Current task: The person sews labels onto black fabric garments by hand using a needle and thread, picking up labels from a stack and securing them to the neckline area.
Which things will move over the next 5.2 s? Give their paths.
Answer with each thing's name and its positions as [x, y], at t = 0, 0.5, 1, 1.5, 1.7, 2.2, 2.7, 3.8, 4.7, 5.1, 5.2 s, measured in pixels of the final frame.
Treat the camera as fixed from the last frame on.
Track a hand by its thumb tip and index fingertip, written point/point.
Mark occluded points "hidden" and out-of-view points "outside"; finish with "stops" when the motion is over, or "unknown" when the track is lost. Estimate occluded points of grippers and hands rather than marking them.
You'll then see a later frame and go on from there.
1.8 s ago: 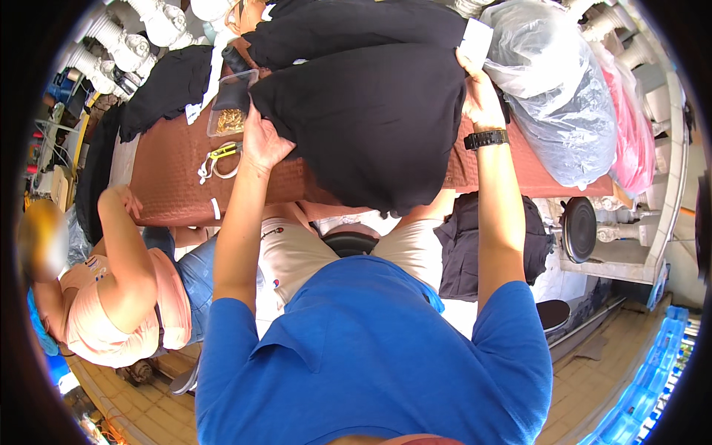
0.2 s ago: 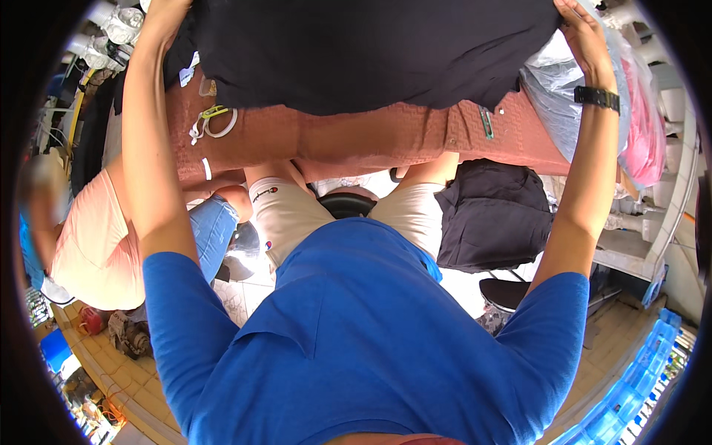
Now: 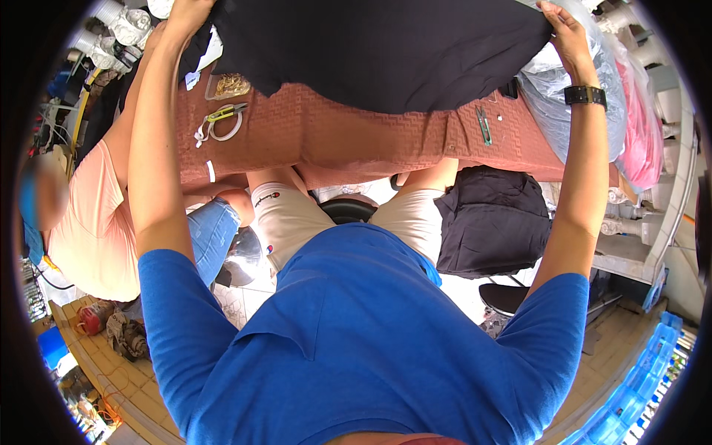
black fabric garment panel: [376, 50] [379, 82] [364, 116] [468, 100] [570, 203] [559, 246] [524, 226] [466, 220] stops
black fabric garment panel: [370, 16] [370, 16] [370, 16] [370, 16] [370, 16] [370, 16] [370, 16] outside outside outside outside
left hand: outside [229, 127]/[230, 114] [255, 180]/[255, 167] [185, 95]/[164, 76] [262, 69]/[249, 57] [471, 132]/[480, 127] [451, 264]/[453, 259] [328, 22]/[326, 14] outside outside outside
right hand: [547, 5]/[542, 4] [522, 115]/[517, 107] [484, 168]/[481, 159] [597, 168]/[599, 164] [640, 240]/[643, 238] [613, 223]/[614, 223] [581, 241]/[582, 235] [448, 111]/[449, 103] outside unknown

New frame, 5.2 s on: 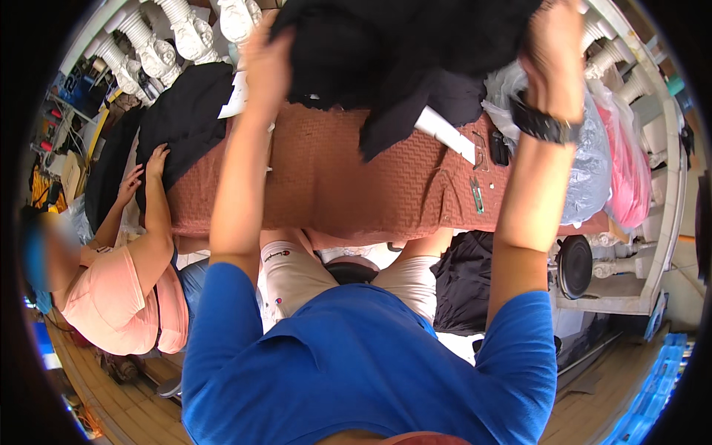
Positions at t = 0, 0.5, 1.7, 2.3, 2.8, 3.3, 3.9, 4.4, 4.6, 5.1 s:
black fabric garment panel: [395, 50] [358, 169] [354, 187] [359, 248] [356, 137] [363, 208] [359, 222] [364, 215] [368, 210] [362, 212]
left hand: [285, 29]/[279, 13] [324, 59]/[324, 50] [262, 217]/[246, 215] [186, 212]/[176, 176] [178, 96]/[170, 67] [253, 263]/[243, 228] [294, 169]/[293, 157] [313, 109]/[306, 113] [319, 102]/[312, 105] [306, 157]/[303, 148]
right hand: outside [446, 106]/[445, 103] [430, 205]/[447, 211] [497, 227]/[490, 213] [567, 87]/[555, 66] [466, 236]/[465, 229] [425, 166]/[431, 159] [428, 124]/[433, 125] [432, 123]/[438, 124] [414, 156]/[419, 142]

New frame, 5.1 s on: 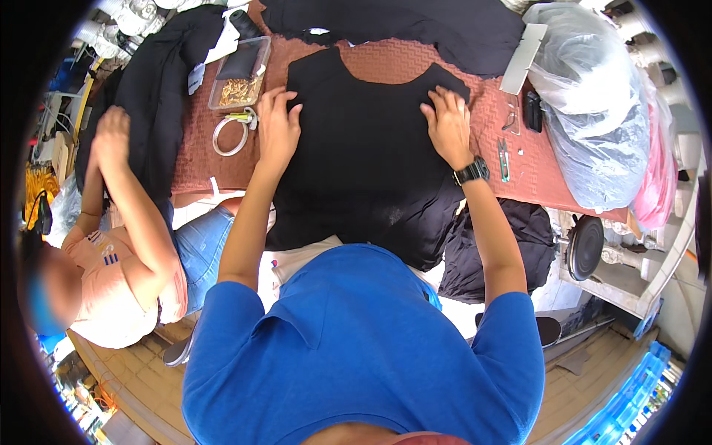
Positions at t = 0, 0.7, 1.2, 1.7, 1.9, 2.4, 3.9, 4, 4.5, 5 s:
white notched card template: [523, 58] [523, 58] [523, 58] [523, 58] [523, 58] [523, 58] [518, 63] [511, 75] [390, 117] [418, 106]
left hand: [298, 105]/[293, 95] [280, 123]/[288, 110] [447, 129]/[449, 101] [452, 137]/[450, 99] [452, 137]/[450, 99] [449, 126]/[448, 98] [449, 75]/[447, 61] [442, 59]/[434, 32] [382, 108]/[373, 92] [409, 102]/[405, 85]
right hand: [428, 104]/[436, 88] [468, 175]/[476, 171] [461, 169]/[466, 173] [474, 161]/[482, 163] [478, 120]/[485, 117] [461, 79]/[469, 76] [512, 77]/[516, 76] [510, 88]/[510, 84] [451, 79]/[448, 74] [431, 81]/[437, 68]

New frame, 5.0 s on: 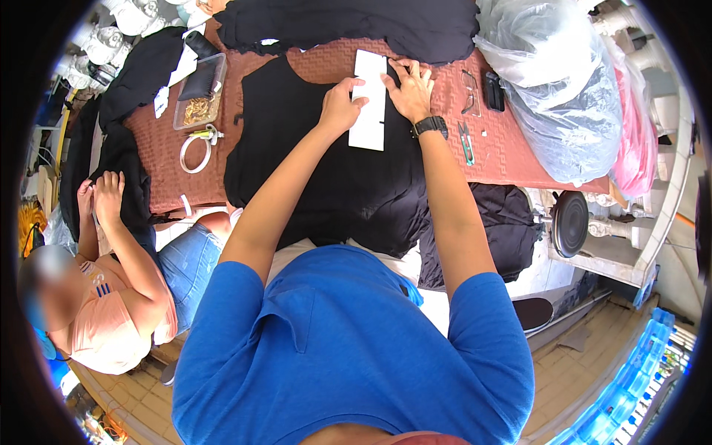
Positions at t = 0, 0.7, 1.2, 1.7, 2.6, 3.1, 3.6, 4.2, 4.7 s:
left hand: [365, 98]/[361, 82] [290, 84]/[272, 66] [353, 151]/[349, 114] [356, 151]/[354, 117] unknown

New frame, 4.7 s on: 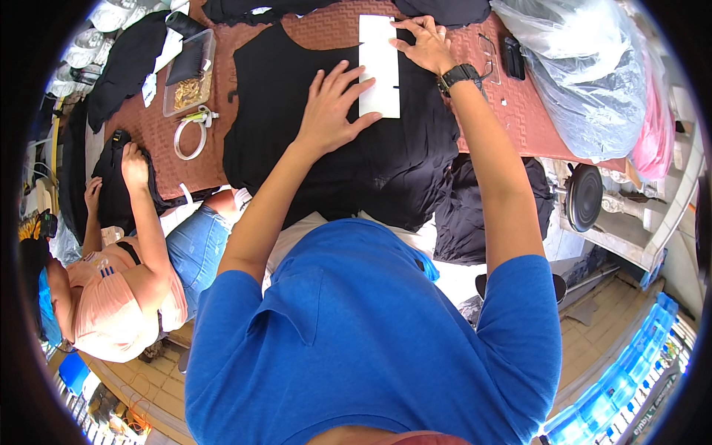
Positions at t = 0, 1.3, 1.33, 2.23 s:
left hand: [376, 115]/[373, 81] [391, 106]/[393, 83] [392, 105]/[394, 83] [389, 106]/[387, 81]
right hand: [392, 44]/[395, 25] [195, 94]/[192, 94] [196, 93]/[193, 93] [336, 55]/[329, 51]

